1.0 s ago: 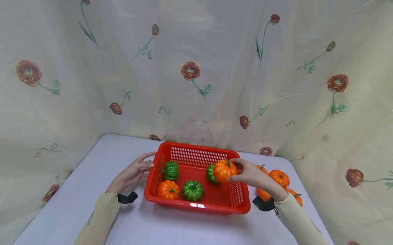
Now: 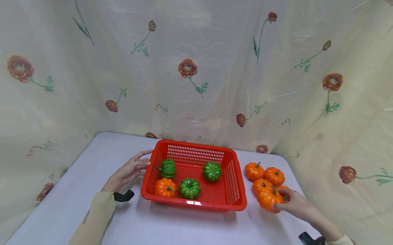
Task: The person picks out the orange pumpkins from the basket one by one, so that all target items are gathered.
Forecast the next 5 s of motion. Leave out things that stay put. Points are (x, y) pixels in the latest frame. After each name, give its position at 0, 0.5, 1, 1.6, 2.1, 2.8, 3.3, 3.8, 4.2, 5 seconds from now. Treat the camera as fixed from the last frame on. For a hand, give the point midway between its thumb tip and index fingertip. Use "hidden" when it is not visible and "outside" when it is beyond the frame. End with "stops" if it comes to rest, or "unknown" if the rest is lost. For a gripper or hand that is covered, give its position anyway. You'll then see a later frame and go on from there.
small orange pumpkin: (270, 199) (273, 209) stops
right hand: (272, 192) (275, 202) (274, 204) (273, 190) (250, 170) (203, 170) (182, 178) (175, 180) (172, 183) (175, 180)

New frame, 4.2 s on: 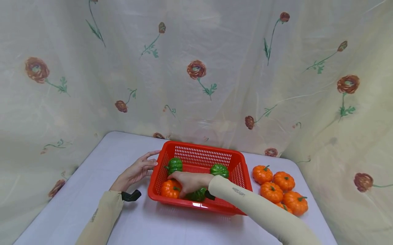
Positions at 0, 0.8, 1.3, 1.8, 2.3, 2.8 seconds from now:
small orange pumpkin: (171, 189) (174, 188) (192, 183) (218, 176) (252, 183) (282, 201)
right hand: (179, 184) (182, 182) (197, 176) (221, 170) (253, 178) (281, 193)

